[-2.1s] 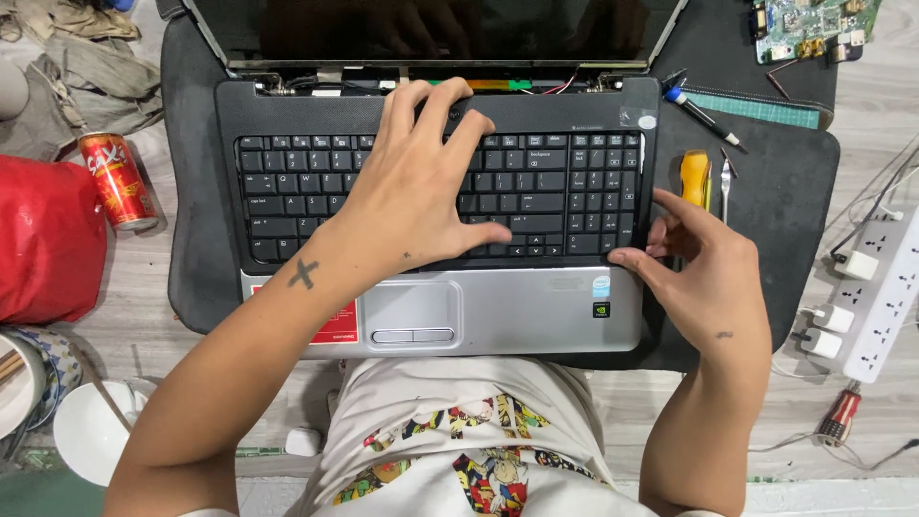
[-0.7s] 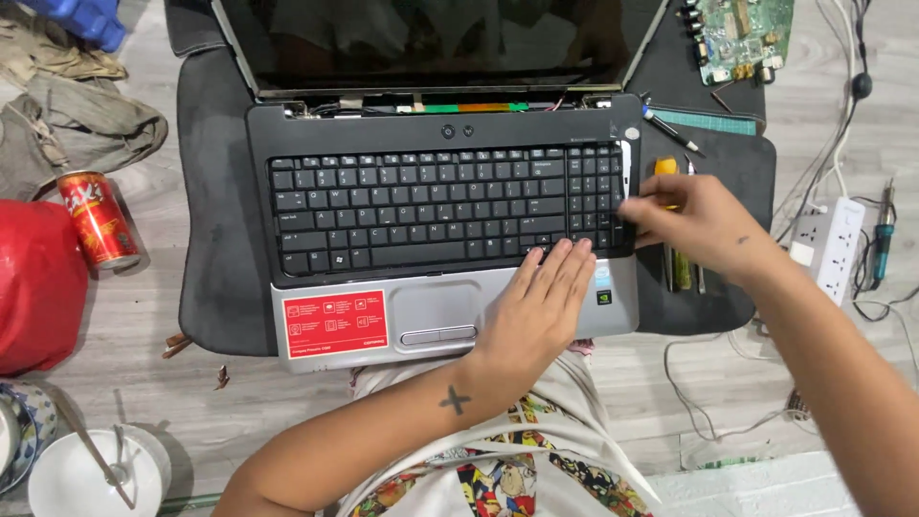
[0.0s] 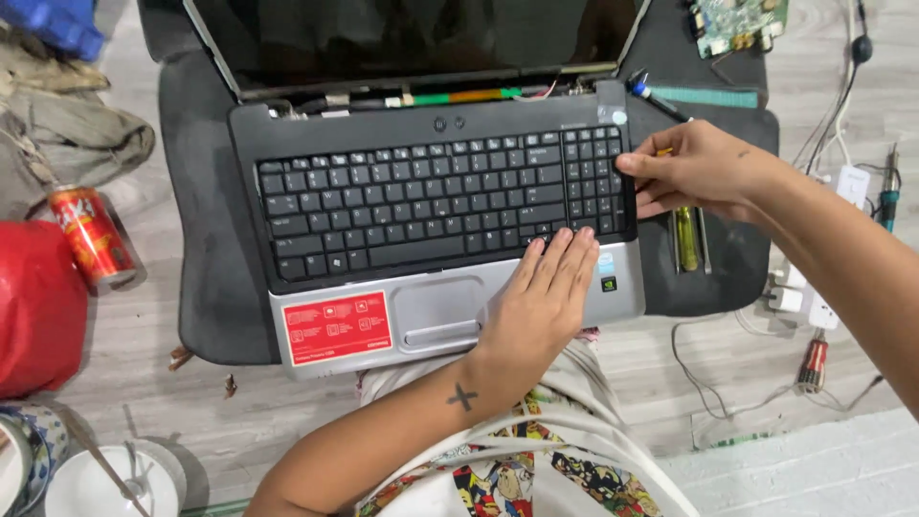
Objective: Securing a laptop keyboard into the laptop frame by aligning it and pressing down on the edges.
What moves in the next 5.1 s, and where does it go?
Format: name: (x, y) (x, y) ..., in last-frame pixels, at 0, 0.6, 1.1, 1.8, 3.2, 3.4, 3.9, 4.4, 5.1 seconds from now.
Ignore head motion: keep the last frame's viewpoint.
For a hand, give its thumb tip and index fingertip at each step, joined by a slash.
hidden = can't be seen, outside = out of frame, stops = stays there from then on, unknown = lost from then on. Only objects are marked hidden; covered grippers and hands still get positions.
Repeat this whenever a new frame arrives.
black laptop keyboard bezel frame: (439, 192) (445, 196) (459, 188) (462, 185) (439, 191) (442, 196) (456, 181) stops
left hand: (563, 290)/(596, 246) (568, 293)/(594, 248) (356, 190)/(374, 166) (281, 112)/(268, 129) (248, 155)/(229, 128) (254, 153)/(239, 133) (269, 186)/(251, 146) (261, 185)/(248, 152) (262, 228)/(271, 231)
right hand: (618, 160)/(636, 178) (591, 112)/(623, 122) (597, 113)/(632, 120) (598, 109)/(631, 122) (600, 113)/(634, 102) (593, 119)/(625, 100) (599, 104)/(632, 98) stops

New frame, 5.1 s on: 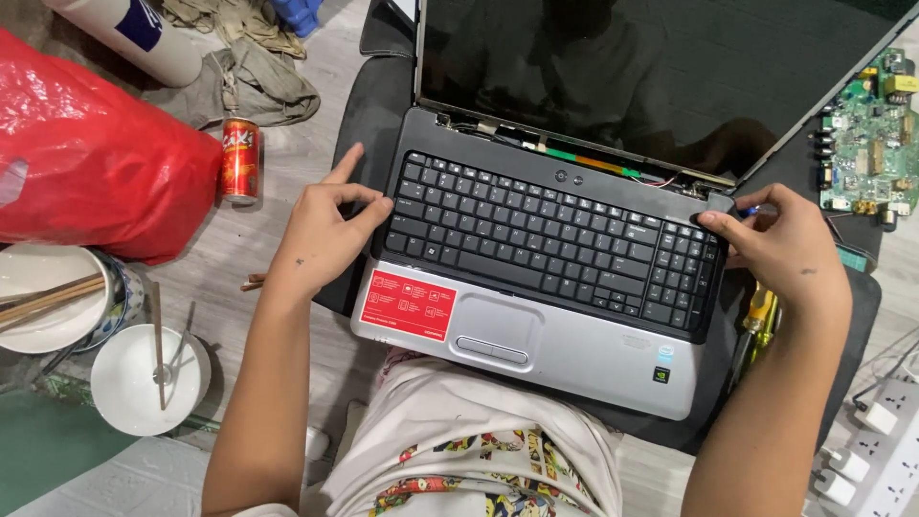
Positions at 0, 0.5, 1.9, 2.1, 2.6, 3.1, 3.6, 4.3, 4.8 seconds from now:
left hand: (384, 202)/(387, 208) (382, 211)/(384, 213) (380, 210)/(373, 223) (387, 209)/(388, 217) (386, 211)/(393, 210) (388, 211)/(372, 222) (389, 214)/(382, 204) (387, 216)/(377, 201) (386, 222)/(381, 183)
right hand: (702, 212)/(736, 214) (717, 212)/(743, 211) (723, 242)/(758, 202) (712, 236)/(735, 187) (743, 250)/(765, 181) (728, 260)/(738, 259) (722, 265)/(740, 279) (714, 279)/(736, 287) (724, 271)/(729, 249)

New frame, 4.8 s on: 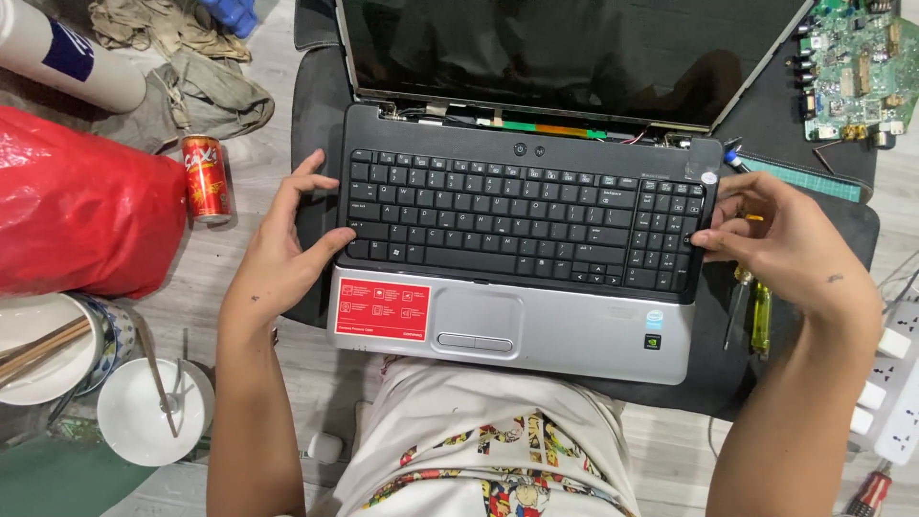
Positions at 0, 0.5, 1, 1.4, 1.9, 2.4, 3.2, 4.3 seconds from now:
black laptop keyboard bezel frame: (523, 208) (521, 211) (502, 216) (503, 214) (518, 219) stops
left hand: (347, 230)/(333, 189) (341, 216)/(354, 170) (362, 114)/(358, 133) (362, 113)/(351, 118) (388, 127)/(361, 107) (453, 184)/(393, 110) (450, 185)/(398, 115) (442, 183)/(407, 115)
right hand: (708, 227)/(711, 202) (695, 239)/(698, 163) (693, 242)/(700, 163) (697, 241)/(699, 164) (697, 196)/(711, 140) (621, 199)/(691, 137) (638, 191)/(690, 141) (737, 303)/(741, 282)

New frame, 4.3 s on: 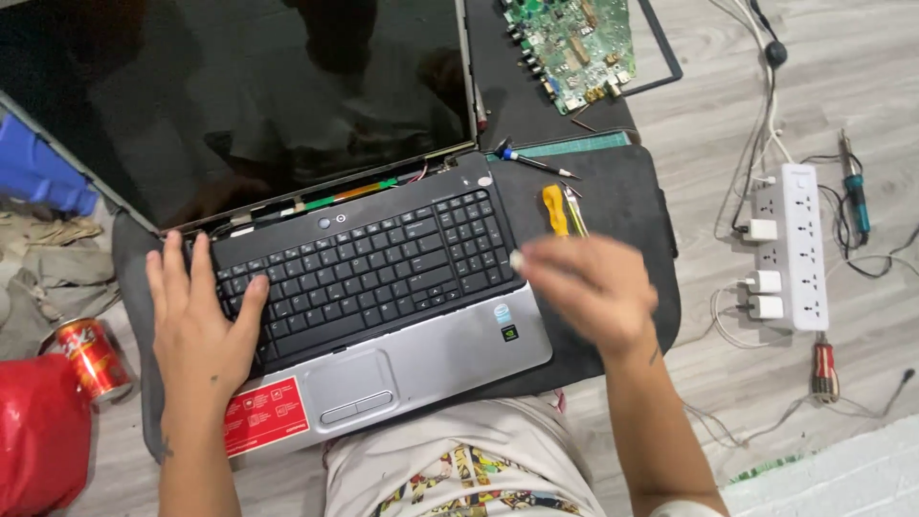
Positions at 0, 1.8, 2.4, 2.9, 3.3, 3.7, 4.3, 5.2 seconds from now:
left hand: (255, 281)/(201, 237) (170, 356)/(160, 325) (365, 425)/(289, 344) (359, 419)/(295, 347) (367, 422)/(292, 350) (355, 425)/(289, 356) (151, 266)/(178, 265) (171, 247)/(190, 259)
right hand: (528, 275)/(526, 256) (770, 316)/(784, 331) (387, 417)/(386, 306) (397, 388)/(391, 313) (399, 391)/(389, 320) (350, 401)/(335, 341) (357, 382)/(329, 344) (355, 393)/(329, 348)

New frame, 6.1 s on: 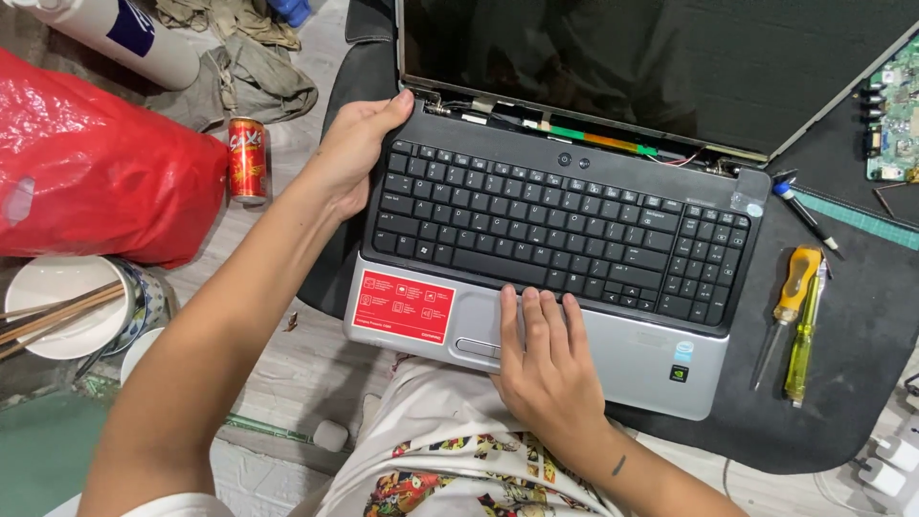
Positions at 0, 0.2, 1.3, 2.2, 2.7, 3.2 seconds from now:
left hand: (412, 94)/(431, 121) (404, 104)/(423, 131) (392, 115)/(405, 138) (387, 155)/(406, 128) (380, 176)/(398, 128) (377, 188)/(396, 149)
right hand: (521, 354)/(505, 294) (506, 351)/(507, 294) (495, 359)/(514, 301) (489, 372)/(515, 308) (504, 365)/(519, 304) (498, 366)/(519, 308)

